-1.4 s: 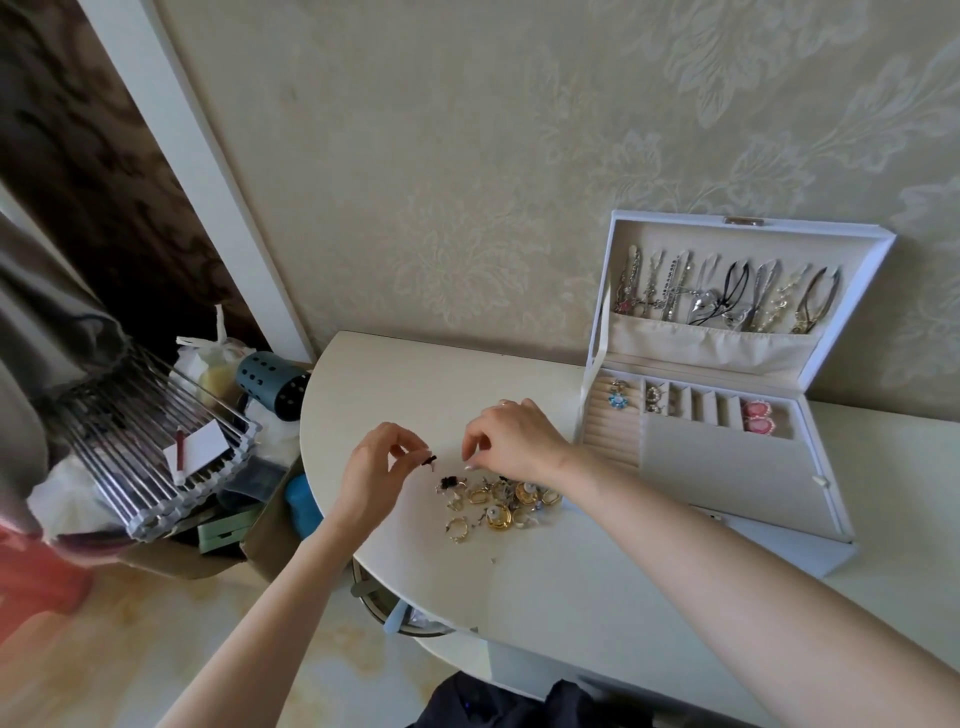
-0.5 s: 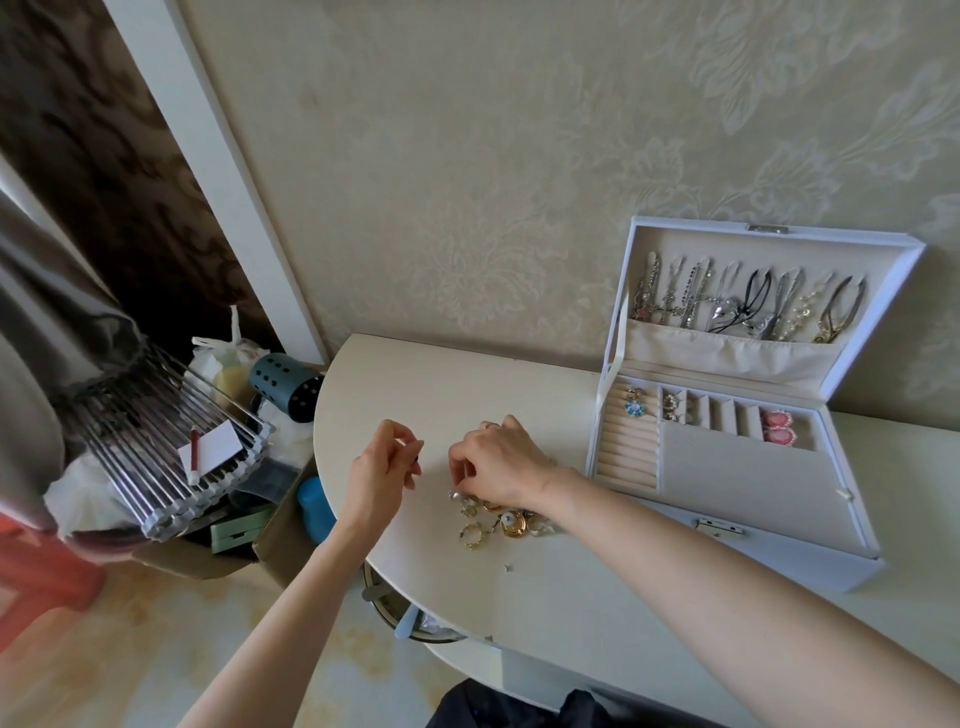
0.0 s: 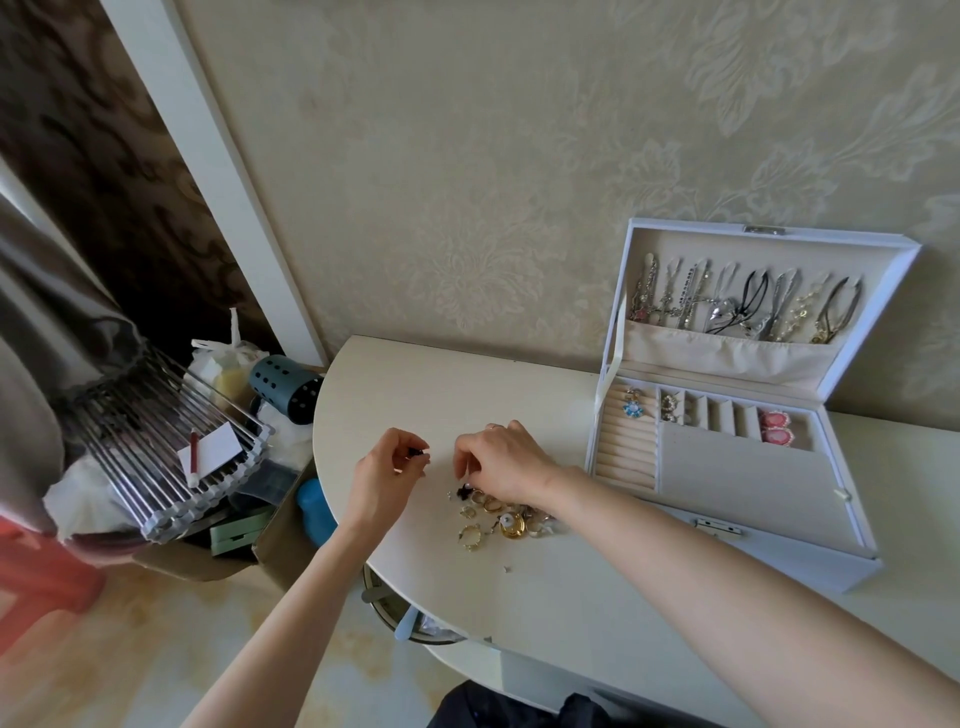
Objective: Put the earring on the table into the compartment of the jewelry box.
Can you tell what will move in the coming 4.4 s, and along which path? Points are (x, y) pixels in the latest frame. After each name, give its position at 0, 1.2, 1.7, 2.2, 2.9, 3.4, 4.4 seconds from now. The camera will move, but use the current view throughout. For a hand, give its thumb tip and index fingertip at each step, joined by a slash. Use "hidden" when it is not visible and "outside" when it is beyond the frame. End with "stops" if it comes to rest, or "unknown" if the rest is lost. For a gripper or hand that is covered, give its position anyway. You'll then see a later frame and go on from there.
black and pink earring: (415, 452) (465, 444) (472, 431) (532, 395) (666, 383) (690, 395) (692, 406)
black and pink earring: (463, 491) (479, 447) (485, 435) (548, 400) (679, 389) hidden hidden
left hand: (420, 456)/(422, 448) (479, 461)/(475, 444) (490, 447)/(483, 430) (552, 407)/(543, 398) (675, 402)/(673, 388) (679, 399)/(682, 395) (688, 400)/(692, 396)
right hand: (474, 466)/(457, 475) (485, 447)/(481, 439) (490, 440)/(486, 419) (551, 415)/(548, 399) (689, 401)/(678, 381) (734, 402)/(704, 387) (735, 403)/(706, 383)

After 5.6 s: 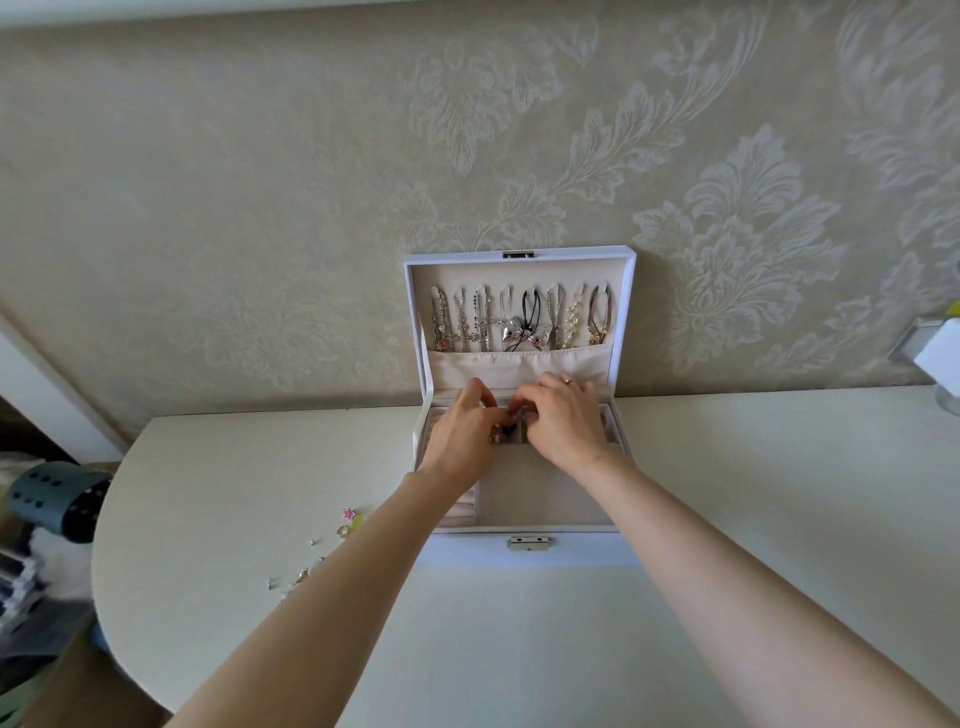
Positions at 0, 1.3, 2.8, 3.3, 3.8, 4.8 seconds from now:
left hand: (490, 429)/(511, 415) (486, 422)/(513, 409) (480, 430)/(512, 414) (481, 424)/(507, 410) (482, 424)/(506, 409) (505, 404)/(506, 396)

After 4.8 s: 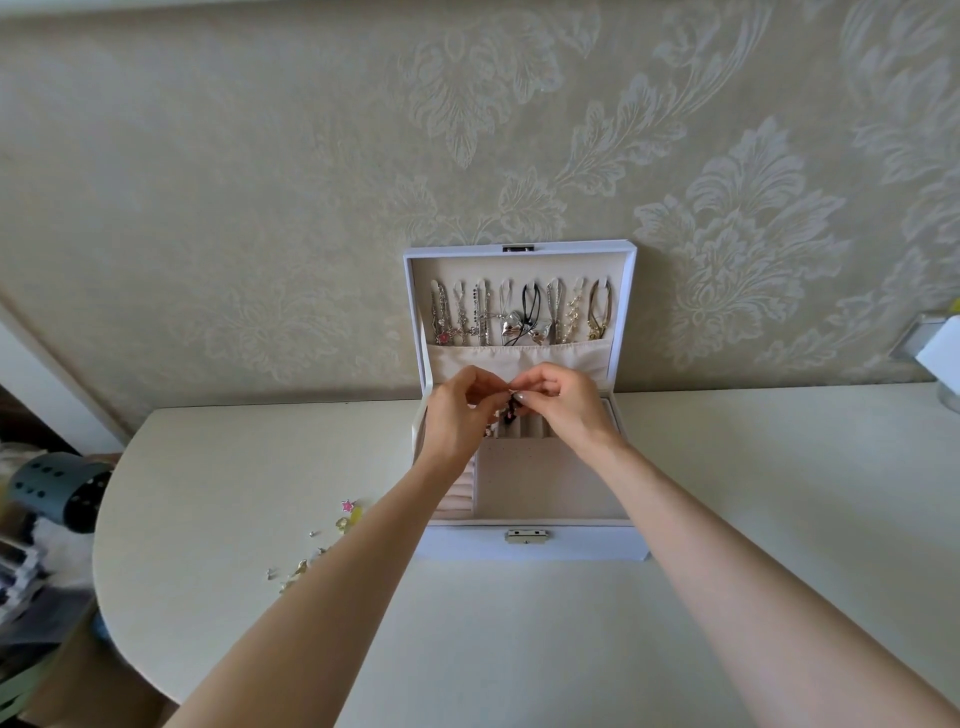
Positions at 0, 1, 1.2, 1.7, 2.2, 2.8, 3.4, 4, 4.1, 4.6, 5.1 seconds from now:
black and pink earring: (492, 426) (508, 414) (511, 412) (512, 414) stops
gold hoop earring: hidden hidden hidden hidden hidden hidden (298, 613) (297, 603) (297, 602) (297, 594) (404, 500)
gold hoop earring: hidden hidden hidden hidden hidden hidden hidden (344, 550) (347, 549) (342, 504) (391, 455)
left hand: (504, 398)/(505, 391) (502, 411)/(503, 386) (499, 417)/(509, 390) (503, 455)/(510, 426) (499, 434)/(505, 414) (435, 458)/(425, 429) (295, 543)/(291, 528) (322, 549)/(312, 547) (321, 548)/(309, 543) (307, 589)/(282, 590) (370, 535)/(348, 516)
right hand: (522, 398)/(513, 388) (519, 403)/(517, 389) (527, 408)/(520, 399) (544, 423)/(526, 422) (543, 420)/(525, 420) (450, 415)/(449, 420) (355, 490)/(335, 500) (330, 540)/(329, 538) (342, 528)/(334, 535) (350, 501)/(340, 502) (393, 456)/(367, 456)

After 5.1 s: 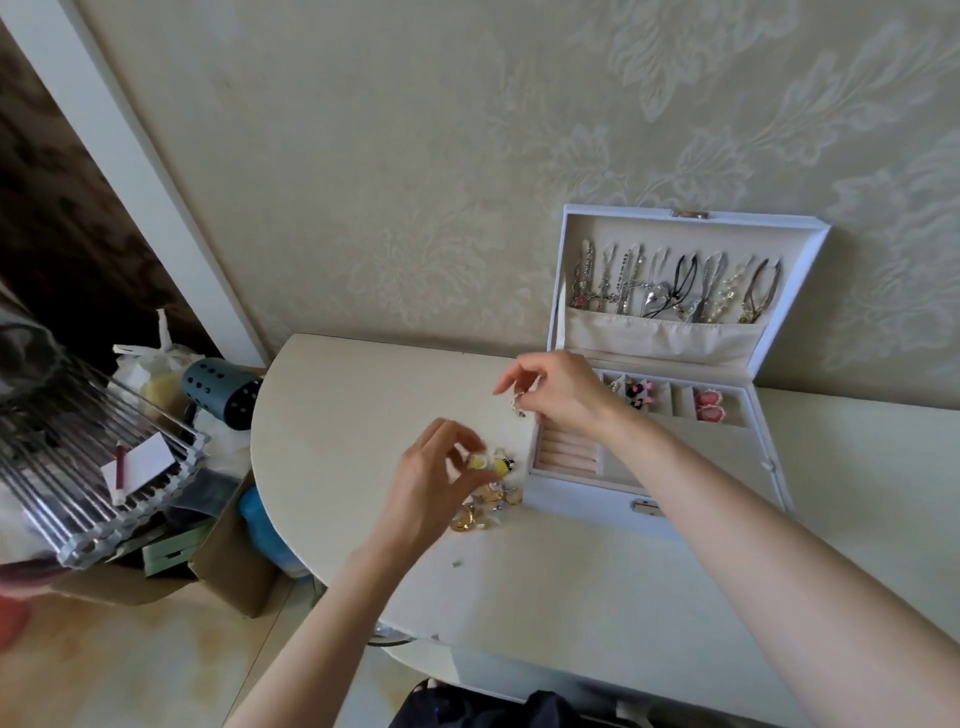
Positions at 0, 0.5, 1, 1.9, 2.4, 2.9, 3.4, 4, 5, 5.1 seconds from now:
gold hoop earring: (523, 451) (623, 389) (648, 382) (662, 386) (664, 391) (666, 396) stops
gold hoop earring: (519, 407) (651, 373) (676, 380) (675, 380) (680, 401) stops
left hand: (496, 477)/(479, 455) (643, 407)/(624, 383) (662, 391)/(643, 375) (654, 375)/(649, 370) (654, 397)/(659, 381) (639, 403)/(656, 388) (623, 384)/(634, 370) (494, 463)/(486, 445) (456, 530)/(442, 528) (456, 532)/(443, 526)
right hand: (523, 407)/(501, 403) (650, 373)/(646, 364) (687, 381)/(668, 370) (672, 399)/(663, 365) (701, 393)/(679, 384) (693, 389)/(664, 389) (678, 379)/(666, 378) (522, 411)/(525, 410) (481, 530)/(463, 502) (482, 521)/(466, 505)

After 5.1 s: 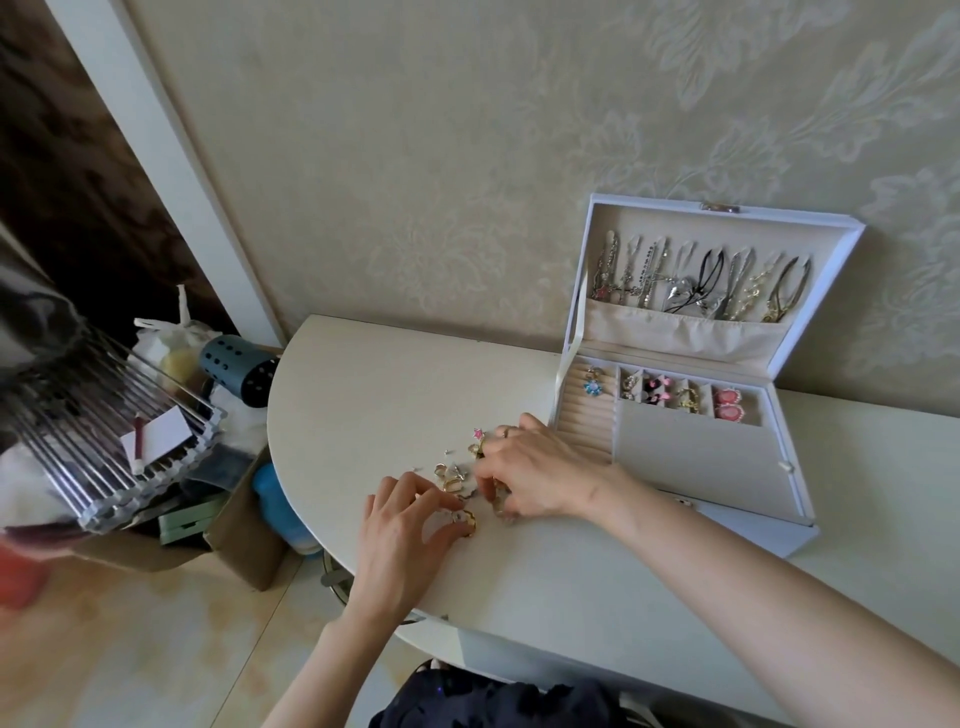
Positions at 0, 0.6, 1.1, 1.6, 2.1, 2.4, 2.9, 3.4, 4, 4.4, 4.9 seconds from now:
small silver earring: (497, 492) (513, 419) (513, 429) (515, 433) (536, 412) (612, 381) (666, 379) (716, 378) (716, 371) (717, 378) (730, 378)
small silver earring: hidden hidden (451, 474) (454, 476) hidden hidden hidden hidden (702, 369) (707, 373) (713, 377)
left hand: (468, 516)/(455, 510) (421, 476)/(424, 460) (454, 466)/(435, 458) (454, 478)/(442, 468) (498, 429)/(486, 425) (578, 405)/(575, 401) (676, 383)/(679, 379) (681, 376)/(688, 369) (695, 375)/(696, 366) (699, 375)/(697, 373) (705, 389)/(705, 373)
right hand: (494, 507)/(479, 490) (509, 427)/(493, 416) (510, 432)/(498, 422) (511, 434)/(507, 426) (529, 425)/(537, 409) (611, 388)/(611, 389) (713, 373)/(701, 366) (735, 382)/(711, 371) (736, 379)/(711, 365) (714, 394)/(710, 369) (723, 379)/(723, 373)

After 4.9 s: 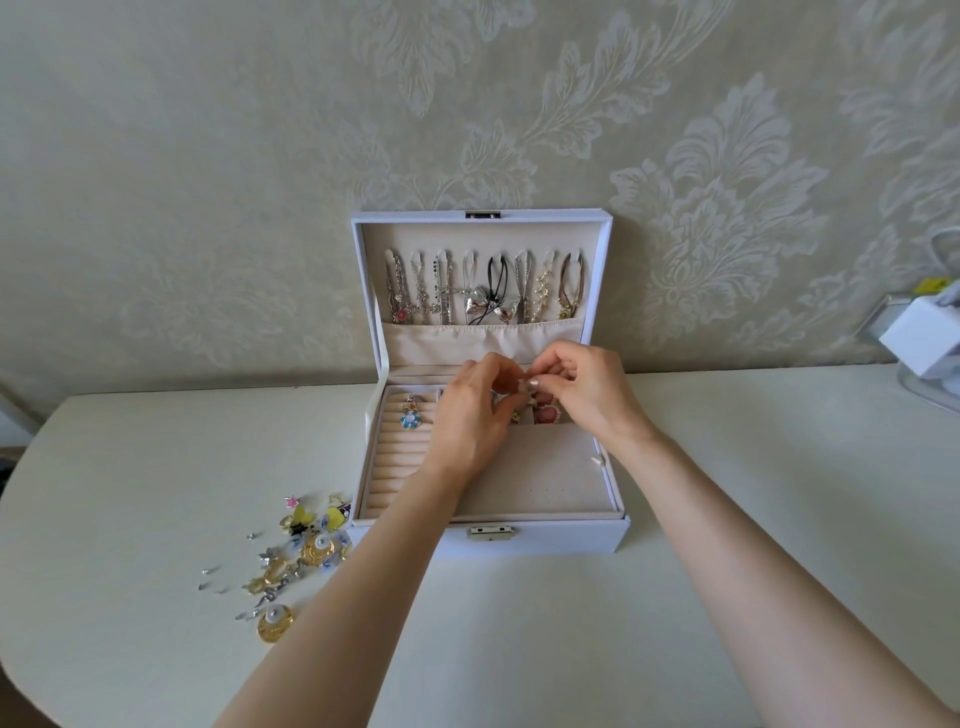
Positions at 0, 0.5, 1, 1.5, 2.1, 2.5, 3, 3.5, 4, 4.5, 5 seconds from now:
small silver earring: (531, 384) (531, 386) (532, 388) (533, 389) (534, 391) (527, 406) stops
beige jewelry box compartment cover: (537, 470) (537, 470) (537, 470) (537, 470) (537, 470) (537, 470) (523, 461) (487, 427) (344, 466) stops
left hand: (520, 397)/(515, 381) (512, 396)/(505, 387) (522, 401)/(518, 387) (517, 409)/(518, 393) (518, 391)/(519, 386) (511, 443)/(508, 447) (486, 542)/(507, 527) (430, 616)/(484, 503) (417, 623)/(479, 506) (289, 580)/(264, 533) (326, 532)/(336, 498)
right hand: (534, 383)/(531, 378) (508, 394)/(512, 372) (538, 398)/(524, 382) (539, 411)/(524, 381) (551, 405)/(527, 377) (573, 453)/(578, 442) (619, 434)/(606, 437) (578, 408)/(567, 391) (556, 466)/(542, 463) (388, 555)/(378, 565) (391, 560)/(373, 559)

